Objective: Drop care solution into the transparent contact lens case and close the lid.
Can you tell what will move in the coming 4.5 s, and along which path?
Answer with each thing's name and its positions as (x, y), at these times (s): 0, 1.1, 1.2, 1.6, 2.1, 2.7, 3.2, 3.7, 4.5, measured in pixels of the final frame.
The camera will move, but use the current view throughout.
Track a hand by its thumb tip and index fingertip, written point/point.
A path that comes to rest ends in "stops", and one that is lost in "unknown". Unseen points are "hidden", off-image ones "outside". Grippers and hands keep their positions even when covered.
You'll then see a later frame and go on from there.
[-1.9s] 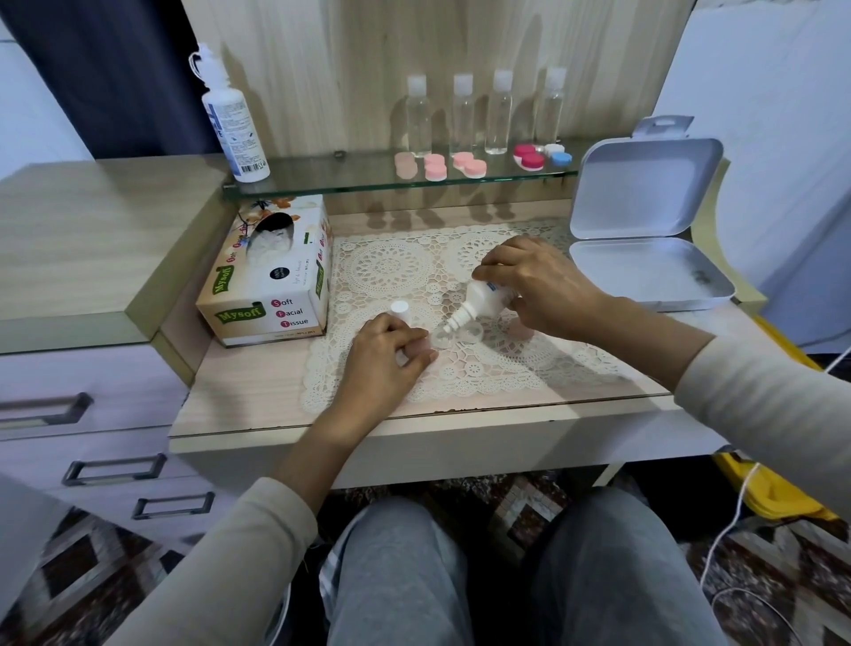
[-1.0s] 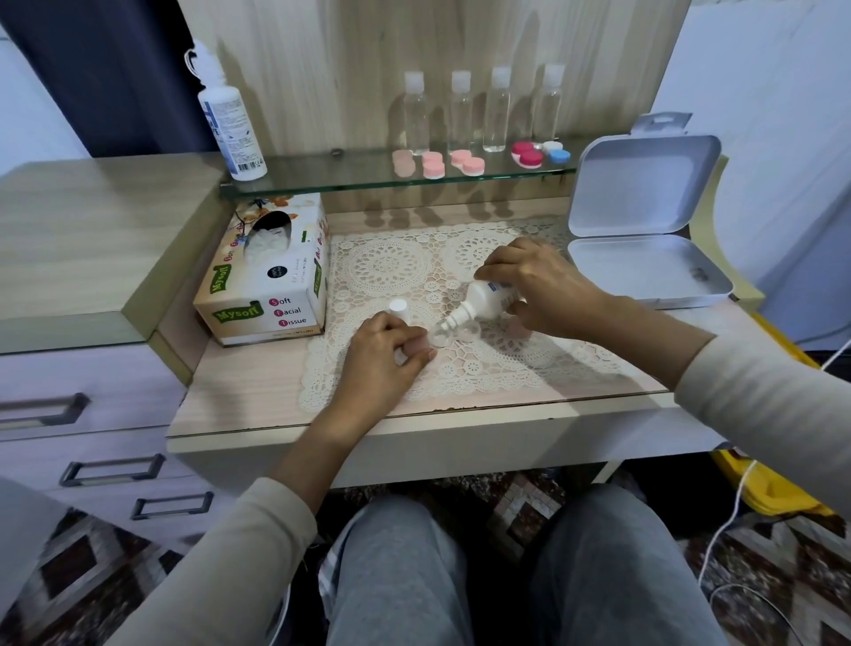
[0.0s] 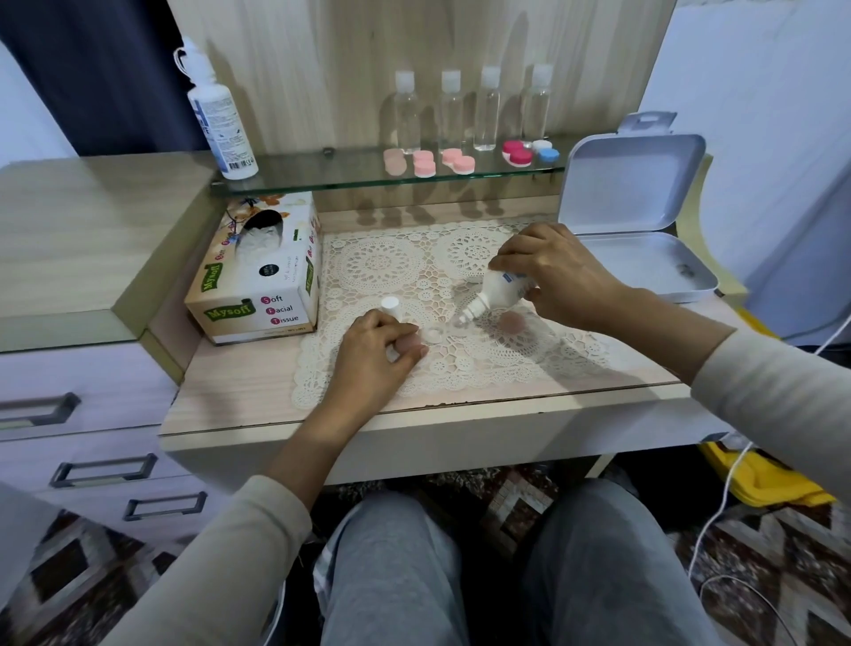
small white solution bottle: (500, 289) (504, 288) (505, 289) (505, 290) (521, 272) (498, 317) (508, 313) stops
white bottle cap: (391, 305) (391, 305) (391, 305) (391, 305) (391, 305) hidden hidden hidden (524, 226)
pale pink lens case lid: (408, 342) (407, 342) (407, 342) (407, 342) (408, 341) (478, 221) (444, 274) (410, 343) (410, 343)
left hand: (425, 345)/(416, 324) (425, 345)/(416, 324) (425, 345)/(416, 324) (426, 346)/(416, 323) (424, 345)/(419, 321) (485, 229)/(478, 199) (455, 280)/(449, 251) (410, 308)/(409, 285) (527, 246)/(530, 210)
right hand: (534, 290)/(498, 264) (539, 290)/(503, 265) (540, 291)/(503, 265) (533, 287)/(500, 259) (521, 302)/(519, 261) (487, 338)/(490, 295) (494, 335)/(501, 292) stops

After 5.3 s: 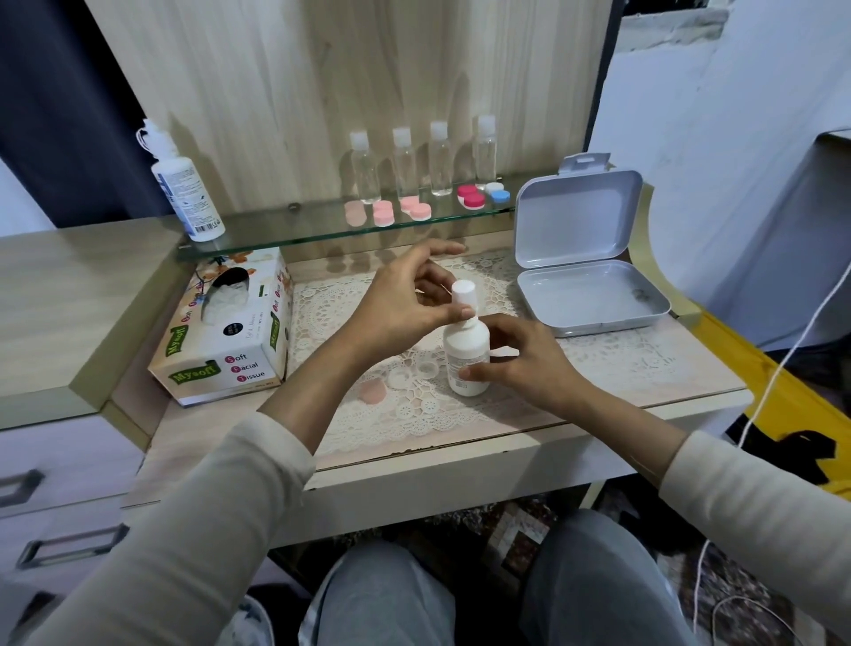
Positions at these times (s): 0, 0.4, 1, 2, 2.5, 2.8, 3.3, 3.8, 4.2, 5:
small white solution bottle: (467, 353) (465, 354) (486, 296) (498, 272) stops
white bottle cap: (464, 294) (460, 295) (485, 243) (503, 224) stops
pale pink lens case lid: (372, 392) (372, 392) (372, 392) (372, 392) (370, 391) (367, 393) (393, 380) (398, 381) stops
left hand: (473, 312)/(467, 249) (494, 309)/(481, 258) (386, 353)/(374, 331) (372, 369)/(366, 348) (383, 400)/(378, 365) (381, 395)/(379, 377) (408, 388)/(405, 361) (409, 390)/(410, 355) (405, 390)/(412, 359) (419, 396)/(406, 362)
right hand: (457, 372)/(460, 328) (456, 373)/(460, 330) (474, 319)/(488, 279) (494, 273)/(531, 252) (430, 374)/(429, 339) (423, 375)/(420, 353) (418, 384)/(420, 361) stops

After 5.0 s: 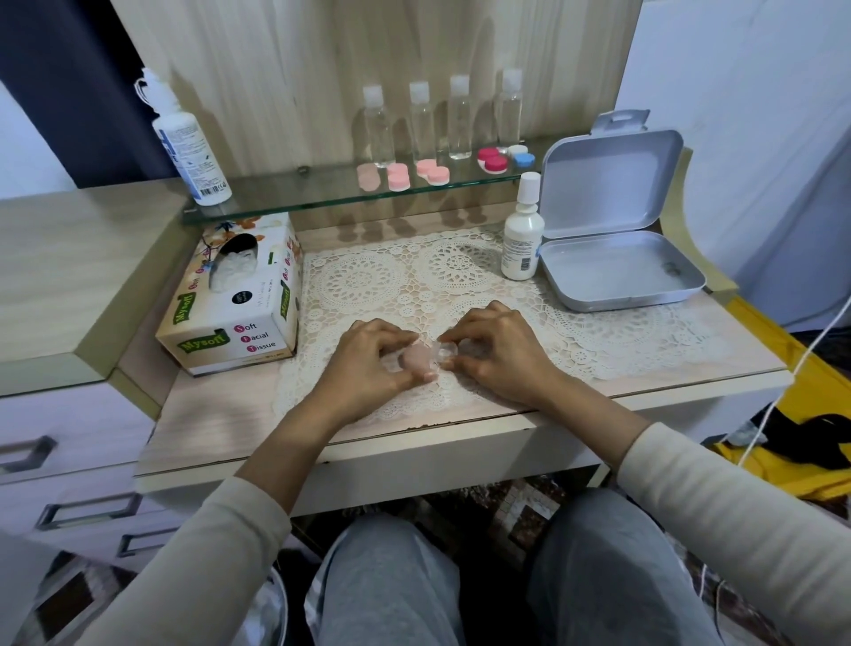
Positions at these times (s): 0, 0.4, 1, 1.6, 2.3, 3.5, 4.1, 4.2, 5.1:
pale pink lens case lid: hidden hidden (498, 338) (453, 346) (450, 354) (449, 356) stops
right hand: (437, 358)/(436, 334) (436, 358)/(437, 334) (470, 355)/(480, 316) (454, 348)/(433, 329) (443, 347)/(427, 340) (445, 353)/(436, 346) (436, 358)/(431, 341) (445, 350)/(437, 349) (449, 351)/(445, 355)

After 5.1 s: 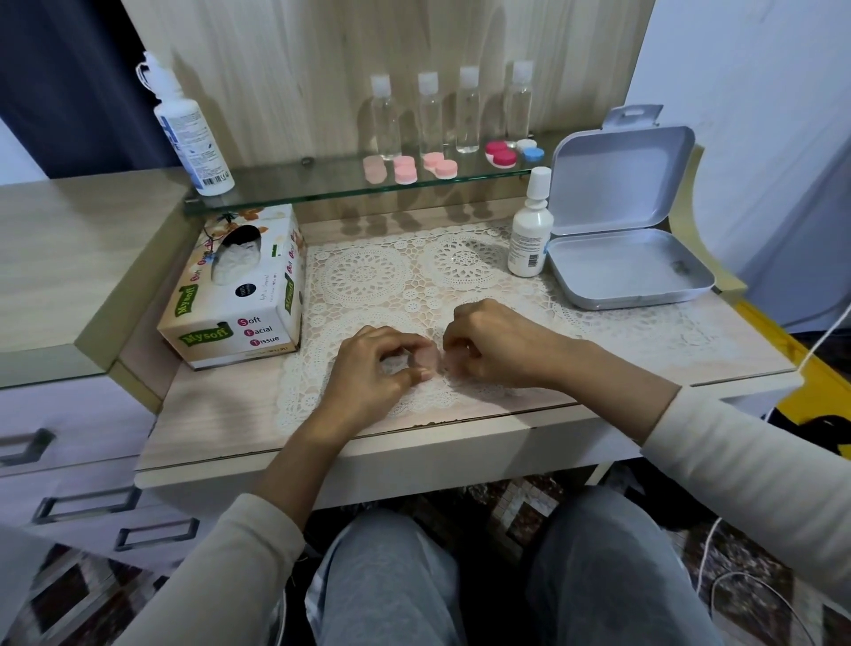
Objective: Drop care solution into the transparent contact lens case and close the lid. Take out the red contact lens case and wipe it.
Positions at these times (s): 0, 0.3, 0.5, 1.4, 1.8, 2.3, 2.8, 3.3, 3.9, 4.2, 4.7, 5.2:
transparent contact lens case: (441, 361) (442, 361) (440, 361) (482, 137) (467, 149) (463, 158) stops
pale pink lens case lid: (425, 357) (427, 357) (426, 357) (471, 128) (463, 142) (459, 152) stops
pale pink lens case lid: (455, 358) (455, 359) (454, 360) (491, 140) (478, 150) (466, 161) stops
white base of red lens case: (500, 160) (500, 160) (500, 160) hidden hidden hidden (497, 159) (494, 150) (453, 273) (440, 360) stops
red lens case lid: (496, 148) (496, 148) (496, 148) hidden hidden hidden (491, 145) (488, 137) (439, 260) (423, 351) (430, 344) (430, 347)
red lens case lid: (504, 157) (504, 157) (504, 157) hidden hidden hidden (502, 159) (500, 148) (468, 270) (456, 356) (448, 367) (445, 366)
left hand: (431, 369)/(433, 339) (432, 370)/(433, 340) (430, 369)/(432, 340) (414, 283)/(406, 259) (414, 292)/(402, 267) (413, 294)/(400, 264) (412, 293)/(400, 264) (412, 295)/(400, 265) (413, 307)/(403, 271) (428, 363)/(429, 332) (429, 342)/(434, 321) (424, 348)/(445, 321)
right hand: (456, 348)/(451, 352) (453, 352)/(457, 356) (453, 352)/(458, 356) (485, 141)/(484, 132) (464, 151)/(481, 138) (457, 161)/(481, 148) (492, 156)/(502, 138) (493, 145)/(499, 132) (464, 274)/(457, 258) (456, 360)/(439, 346) (440, 359)/(441, 354) (430, 375)/(442, 355)

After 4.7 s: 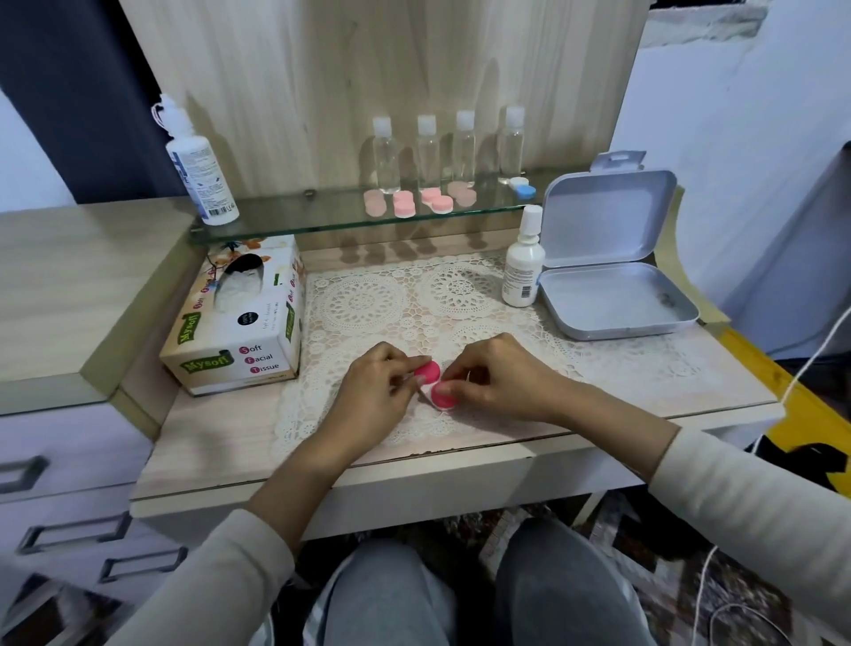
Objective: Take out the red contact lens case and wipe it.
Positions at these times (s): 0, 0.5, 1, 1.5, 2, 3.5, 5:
red lens case lid: (427, 373) (427, 376) (419, 380) (417, 382) (449, 394) (429, 378) (391, 384)
red lens case lid: (444, 396) (441, 394) (452, 381) (450, 381) (442, 367) (460, 375) (453, 372)
left hand: (426, 371)/(431, 350) (421, 376)/(441, 349) (432, 385)/(425, 360) (420, 392)/(431, 351) (418, 379)/(418, 360) (443, 396)/(441, 345) (435, 384)/(421, 362)
right hand: (436, 388)/(438, 382) (427, 403)/(438, 384) (454, 385)/(441, 383) (449, 384)/(435, 376) (461, 354)/(464, 370) (443, 388)/(452, 364) (447, 387)/(438, 352)

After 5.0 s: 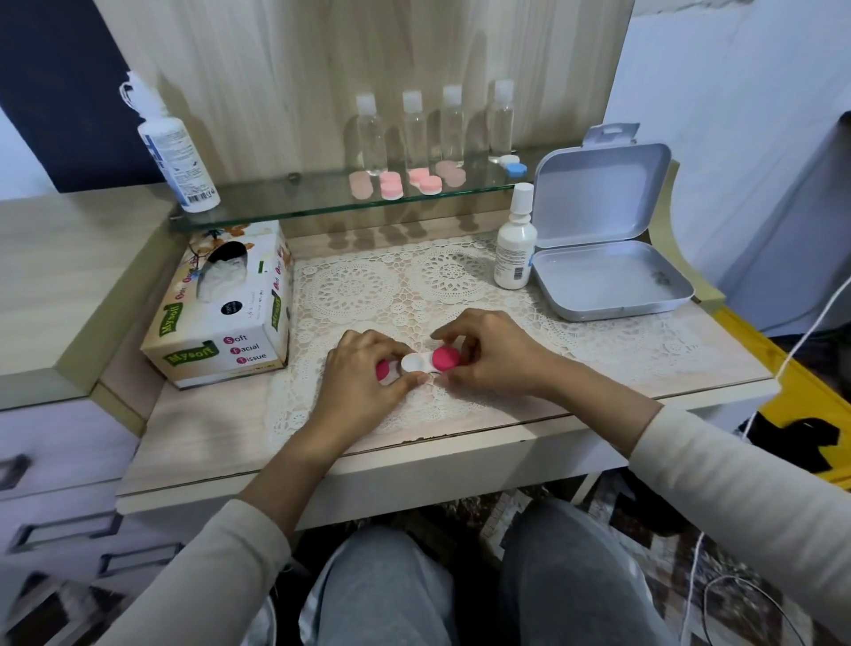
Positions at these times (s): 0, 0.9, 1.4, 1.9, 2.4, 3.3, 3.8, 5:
white base of red lens case: (428, 362) (428, 361) (430, 361) (430, 362) (430, 362) (595, 254) (600, 259) (429, 349)
red lens case lid: (445, 357) (445, 354) (448, 355) (469, 345) (472, 356) stops
left hand: (427, 370)/(413, 348) (428, 371)/(412, 348) (426, 371)/(411, 347) (427, 371)/(415, 348) (424, 372)/(415, 349) (524, 337)/(506, 303) (519, 336)/(504, 309) (366, 357)/(365, 341)
right hand: (439, 372)/(429, 337) (439, 360)/(421, 347) (434, 369)/(431, 344) (463, 355)/(456, 334) (438, 372)/(436, 346) (611, 266)/(611, 252) (635, 267)/(614, 255) (442, 355)/(440, 333)

